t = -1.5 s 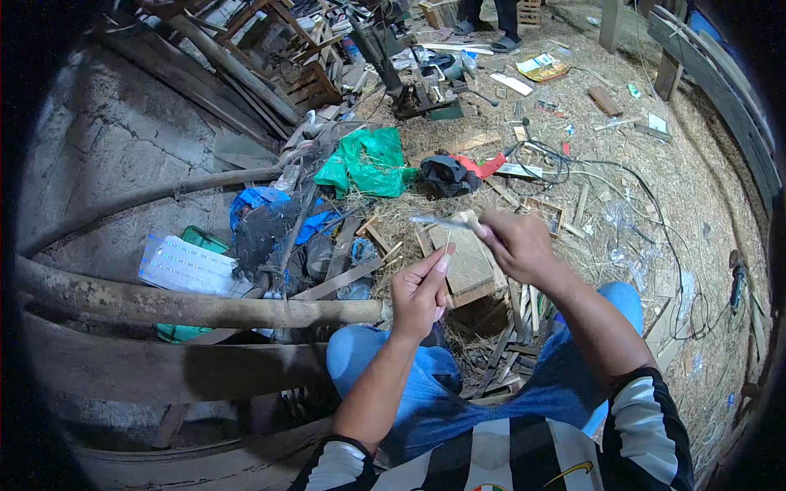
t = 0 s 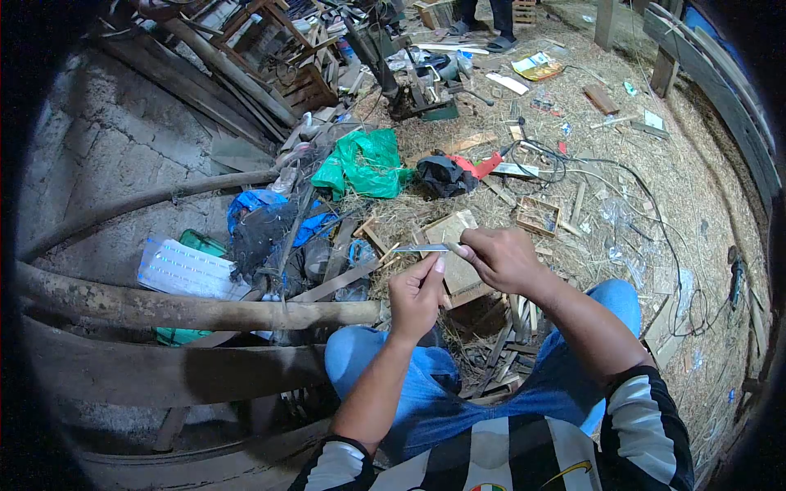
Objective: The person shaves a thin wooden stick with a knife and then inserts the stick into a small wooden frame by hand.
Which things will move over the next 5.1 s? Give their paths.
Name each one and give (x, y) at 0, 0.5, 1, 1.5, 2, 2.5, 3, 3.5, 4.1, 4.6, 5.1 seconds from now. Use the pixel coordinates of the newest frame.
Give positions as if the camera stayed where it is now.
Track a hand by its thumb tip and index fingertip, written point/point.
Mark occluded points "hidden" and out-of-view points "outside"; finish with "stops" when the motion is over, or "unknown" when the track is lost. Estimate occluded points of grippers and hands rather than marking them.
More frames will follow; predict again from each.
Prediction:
knife with black handle: (450, 248) (449, 250) (456, 235) (450, 242) (463, 227) (464, 224) (468, 219) (457, 237) (452, 248) (451, 248) (468, 217)
right hand: (461, 252)/(472, 248) (459, 253)/(472, 247) (463, 239)/(477, 236) (462, 246)/(471, 243) (467, 234)/(479, 234) (471, 229)/(483, 231) (472, 225)/(484, 228) (467, 241)/(478, 239) (464, 251)/(472, 247) (462, 251)/(473, 247) (475, 222)/(485, 224)

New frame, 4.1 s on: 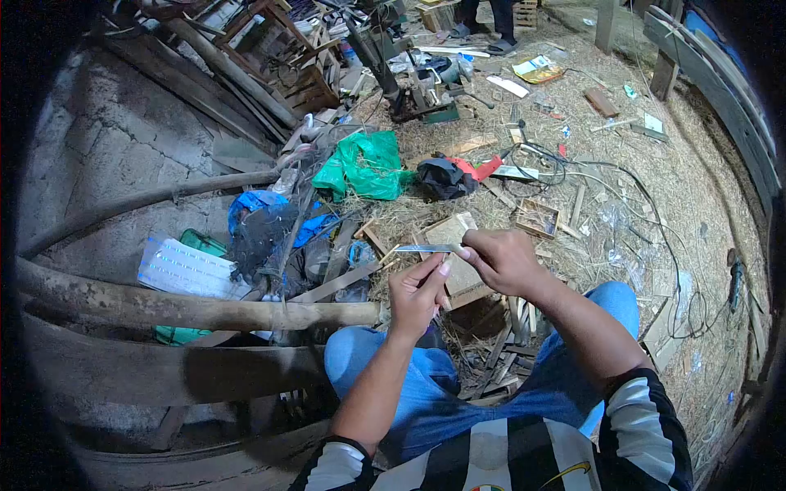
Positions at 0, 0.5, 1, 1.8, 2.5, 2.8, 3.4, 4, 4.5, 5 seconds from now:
knife with black handle: (452, 249) (451, 248) (468, 218) (474, 208) (453, 250) (467, 219) (450, 254) (448, 255) (449, 249) (454, 238)
right hand: (464, 252)/(472, 248) (462, 252)/(472, 248) (475, 224)/(485, 225) (480, 216)/(491, 218) (464, 255)/(472, 250) (473, 227)/(484, 227) (460, 258)/(472, 252) (458, 259)/(470, 254) (460, 253)/(473, 250) (461, 239)/(473, 239)

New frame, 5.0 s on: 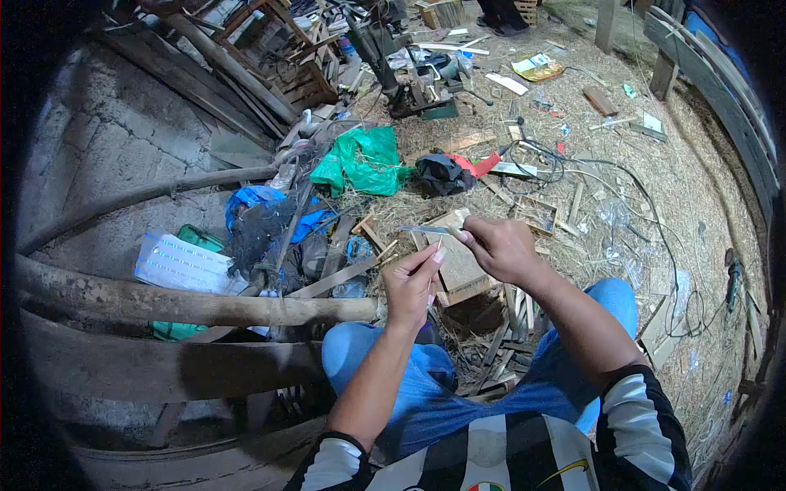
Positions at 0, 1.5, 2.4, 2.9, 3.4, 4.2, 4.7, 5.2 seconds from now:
knife with black handle: (453, 232) (462, 225) (478, 212) (444, 249) (460, 217) (473, 195) (479, 214) (455, 235)
thin wooden stick: (437, 257) (453, 282) (456, 266) (437, 248) (437, 252) (438, 251) (459, 264) (435, 270)
left hand: (439, 255)/(440, 245) (458, 267)/(456, 268) (459, 271)/(462, 262) (440, 257)/(439, 244) (439, 259)/(443, 245) (437, 258)/(439, 245) (462, 264)/(463, 264) (432, 251)/(436, 251)
right hand: (460, 234)/(472, 234) (452, 238)/(455, 251) (465, 220)/(471, 240) (456, 252)/(467, 250) (470, 222)/(484, 227) (480, 203)/(489, 209) (467, 217)/(474, 239) (443, 250)/(449, 244)

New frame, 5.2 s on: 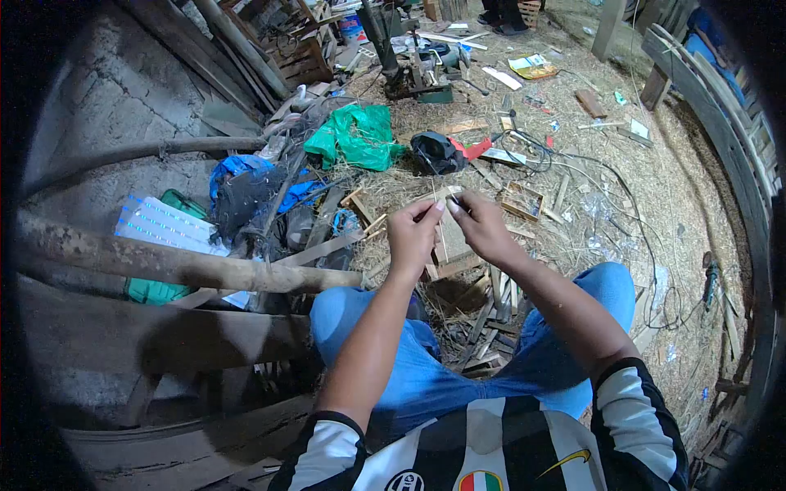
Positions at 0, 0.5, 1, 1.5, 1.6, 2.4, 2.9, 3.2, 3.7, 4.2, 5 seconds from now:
knife with black handle: (456, 200) (452, 222) (445, 227) (453, 237) stops
thin wooden stick: (441, 226) (428, 245) (428, 234) (411, 217) (406, 214) (393, 211) (372, 145) (359, 130) (393, 156) (397, 162) (403, 169)
small H-shaped wooden frame: (362, 210) (362, 210) (362, 210) (362, 210) (362, 210) (361, 207) (339, 167) (336, 145) (377, 161) (392, 177) (397, 184)
left hand: (440, 206)/(442, 208) (424, 224)/(420, 224) (426, 222)/(425, 223) (407, 208)/(406, 211) (394, 202)/(397, 209) (365, 207)/(354, 210) (341, 166)/(339, 161) (322, 125)/(341, 122) (361, 147)/(381, 140) (383, 154)/(389, 147) (384, 161)/(387, 162)
right hand: (450, 206)/(454, 203) (450, 232)/(456, 218) (447, 225)/(452, 222) (414, 218)/(416, 215) (410, 217)/(413, 215) (398, 217)/(401, 216) (377, 157)/(378, 149) (367, 146)/(372, 143) (398, 167)/(405, 170) stops

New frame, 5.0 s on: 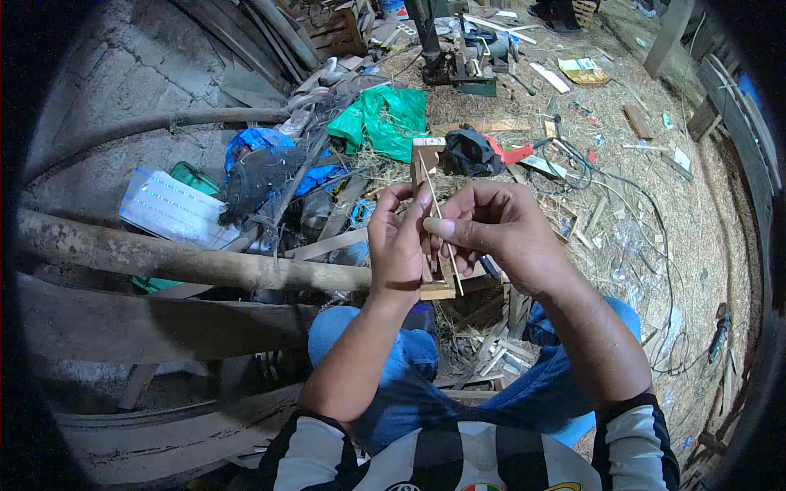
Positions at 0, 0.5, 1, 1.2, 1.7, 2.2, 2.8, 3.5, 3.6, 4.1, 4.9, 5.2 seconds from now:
thin wooden stick: (441, 223) (447, 222) (448, 220) (449, 221) (449, 224) (464, 222) (465, 224) (457, 198) (458, 204) (460, 228) (464, 271) (464, 272)
small H-shaped wooden frame: (429, 223) (423, 220) (424, 220) (424, 220) (429, 223) (440, 227) (440, 228) (447, 228) (445, 224) (441, 239) (447, 264) (448, 265)
left hand: (416, 192)/(420, 190) (408, 189)/(419, 190) (408, 190)/(419, 191) (407, 189)/(419, 192) (414, 194)/(416, 192) (432, 202)/(424, 191) (432, 203)/(424, 190) (439, 206)/(405, 178) (436, 205)/(391, 166) (425, 205)/(417, 178) (411, 206)/(421, 188) (407, 205)/(420, 189)
right hand: (438, 227)/(443, 227) (441, 224)/(449, 225) (443, 222)/(451, 224) (443, 223)/(450, 224) (441, 219)/(451, 226) (453, 196)/(460, 212) (455, 197)/(460, 213) (458, 205)/(465, 207) (456, 208)/(464, 203) (445, 226)/(452, 225) (441, 223)/(446, 236) (440, 228)/(442, 233)

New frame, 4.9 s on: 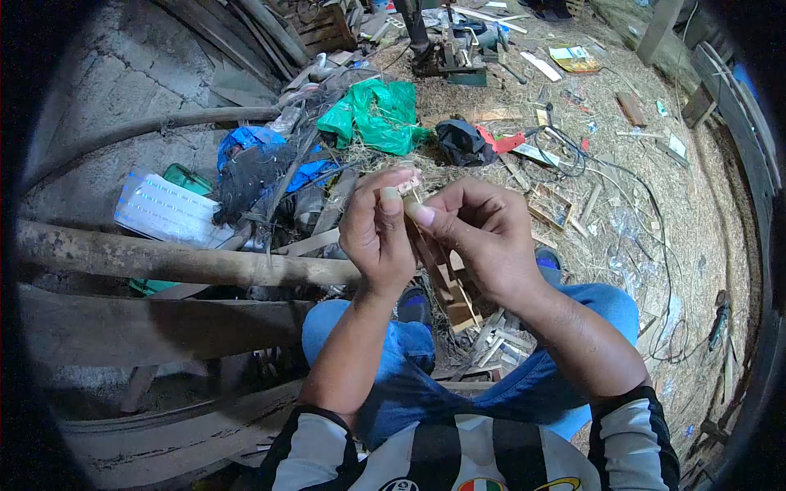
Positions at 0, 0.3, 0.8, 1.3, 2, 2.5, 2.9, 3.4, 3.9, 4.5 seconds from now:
thin wooden stick: (447, 258) (447, 259) (449, 262) (374, 265) (390, 201) (400, 203) (403, 192) (473, 123) (440, 135) (502, 114)
small H-shaped wooden frame: (430, 252) (431, 253) (434, 259) (398, 266) (381, 255) (390, 259) (387, 256) (421, 206) (407, 214) (375, 235)
left hand: (390, 194)/(402, 176) (386, 193)/(401, 177) (387, 192)/(401, 177) (399, 171)/(429, 179) (442, 225)/(459, 199) (442, 218)/(457, 196) (430, 203)/(442, 197) (300, 181)/(381, 168) (368, 200)/(363, 165) (329, 169)/(360, 174)
right hand: (421, 209)/(428, 223) (420, 214)/(423, 220) (425, 207)/(427, 224) (402, 284)/(393, 247) (447, 227)/(444, 208) (432, 227)/(434, 206) (436, 224)/(439, 211) (472, 168)/(483, 168) (455, 177)/(466, 173) (478, 159)/(482, 143)

